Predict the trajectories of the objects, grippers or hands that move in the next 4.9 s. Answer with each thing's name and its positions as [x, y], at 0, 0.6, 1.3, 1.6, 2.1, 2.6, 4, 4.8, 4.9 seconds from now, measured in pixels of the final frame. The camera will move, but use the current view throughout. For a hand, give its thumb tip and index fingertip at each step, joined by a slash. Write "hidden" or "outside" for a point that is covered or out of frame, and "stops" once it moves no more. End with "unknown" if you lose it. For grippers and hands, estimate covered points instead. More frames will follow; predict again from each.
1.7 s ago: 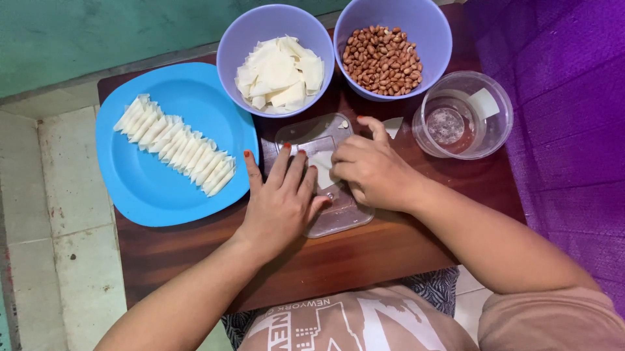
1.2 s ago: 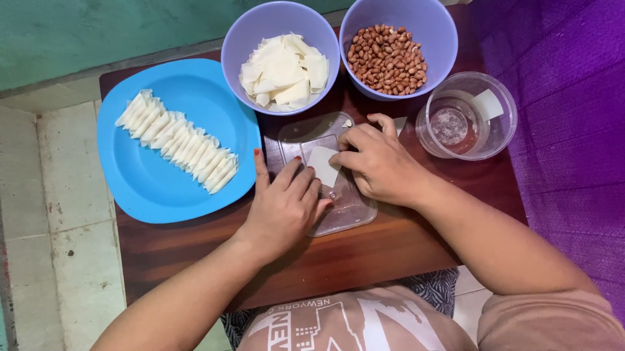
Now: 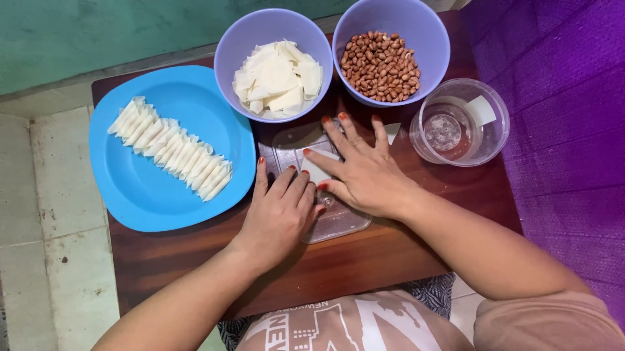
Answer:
small white pastry wrapper: [315, 170] [318, 168] [316, 169] [329, 180] stops
left hand: [326, 200]/[315, 180] [325, 201]/[316, 180] [330, 207]/[323, 176] [336, 216]/[327, 189] [333, 214]/[325, 189] stops
right hand: [322, 188]/[312, 156] [325, 183]/[320, 152] [333, 169]/[329, 145] [336, 159]/[337, 155] [338, 163]/[338, 159] [332, 166]/[332, 158] [332, 167]/[330, 153] stops

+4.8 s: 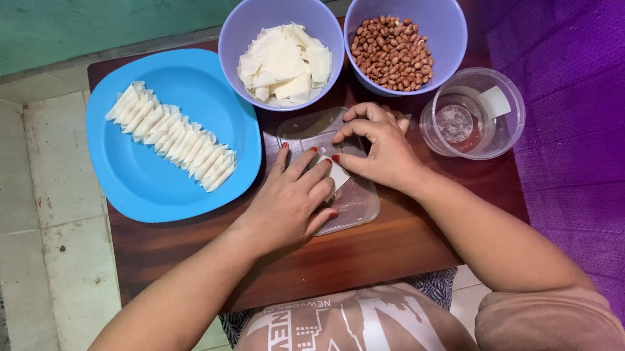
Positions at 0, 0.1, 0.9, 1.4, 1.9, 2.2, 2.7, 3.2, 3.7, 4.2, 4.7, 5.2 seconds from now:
small white pastry wrapper: [336, 175] [336, 175] [331, 157] [331, 160] [332, 160] [332, 161] [332, 164] [333, 164] [330, 156] [332, 156] [331, 155] [322, 156]
left hand: [336, 209]/[330, 181] [336, 209]/[330, 181] [341, 203]/[330, 163] [340, 206]/[333, 172] [341, 208]/[331, 177] [341, 208]/[332, 175] [340, 207]/[332, 177] [342, 209]/[333, 177] [338, 200]/[334, 169] [334, 201]/[329, 171] [333, 198]/[327, 170] [325, 186]/[327, 160]
right hand: [337, 159]/[338, 142] [338, 159]/[338, 142] [356, 135]/[340, 132] [355, 138]/[327, 141] [360, 133]/[331, 136] [355, 136]/[329, 144] [357, 135]/[328, 143] [360, 139]/[331, 139] [422, 112]/[395, 104] [417, 40]/[402, 38] [412, 41]/[398, 33] [352, 181]/[340, 179]

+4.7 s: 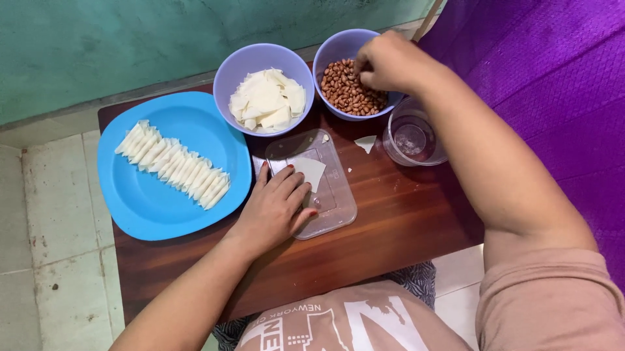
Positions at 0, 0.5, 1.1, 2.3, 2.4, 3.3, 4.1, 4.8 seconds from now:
left hand: [313, 210]/[307, 186] [307, 200]/[306, 177] [304, 196]/[304, 185] [307, 188]/[304, 184] stops
right hand: [370, 76]/[358, 71] [328, 191]/[317, 190] [313, 186]/[311, 186] [314, 181]/[306, 184] [317, 180]/[306, 184] [316, 185]/[306, 180] [316, 183]/[303, 172] [319, 176]/[303, 170]

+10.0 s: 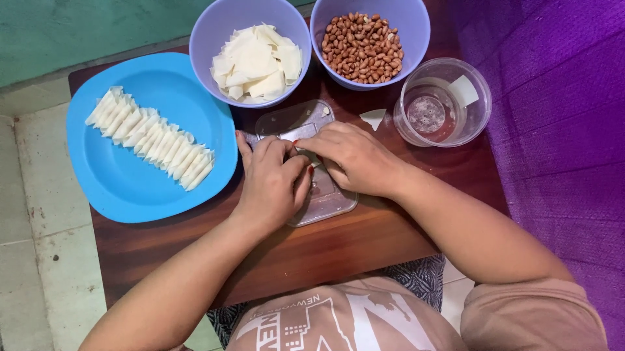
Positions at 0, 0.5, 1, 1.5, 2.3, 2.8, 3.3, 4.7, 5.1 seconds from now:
left hand: [309, 166]/[305, 163] [310, 165]/[305, 162] [307, 164]/[305, 161] [308, 172]/[305, 164] [304, 163]/[303, 160] [305, 163]/[304, 159] [305, 161]/[301, 160] [305, 160]/[303, 162] [300, 156]/[293, 160]
right hand: [324, 153]/[300, 144] [317, 159]/[300, 140] [326, 151]/[298, 141] [331, 148]/[296, 139] [320, 158]/[299, 142] [316, 160]/[297, 138] [318, 161]/[298, 141] [314, 164]/[315, 159] [313, 162]/[314, 158]

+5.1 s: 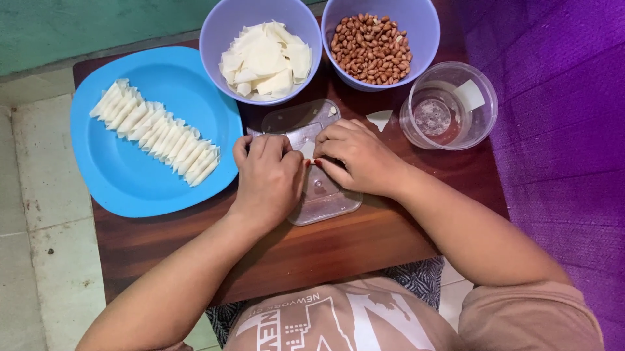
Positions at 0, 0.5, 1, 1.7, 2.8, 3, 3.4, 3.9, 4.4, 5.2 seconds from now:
small white pastry wrapper: [310, 154] [311, 151] [317, 157] [312, 157] [314, 158] [316, 167] [314, 178] [321, 168] stops
left hand: [306, 155]/[299, 159] [312, 159]/[309, 160] [311, 156]/[309, 155] [311, 160]/[312, 156] [311, 157]/[306, 153] [309, 171]/[308, 171] [304, 181]/[307, 185] [312, 181]/[315, 168] [308, 182]/[313, 172] [306, 179]/[307, 173]
right hand: [319, 161]/[319, 157] [321, 159]/[320, 156] [331, 151]/[312, 146] [319, 166]/[323, 159] [317, 166]/[314, 154] [318, 168]/[315, 162] [316, 174]/[315, 175] [315, 176]/[314, 171] [312, 179]/[315, 178] [310, 177]/[309, 166]

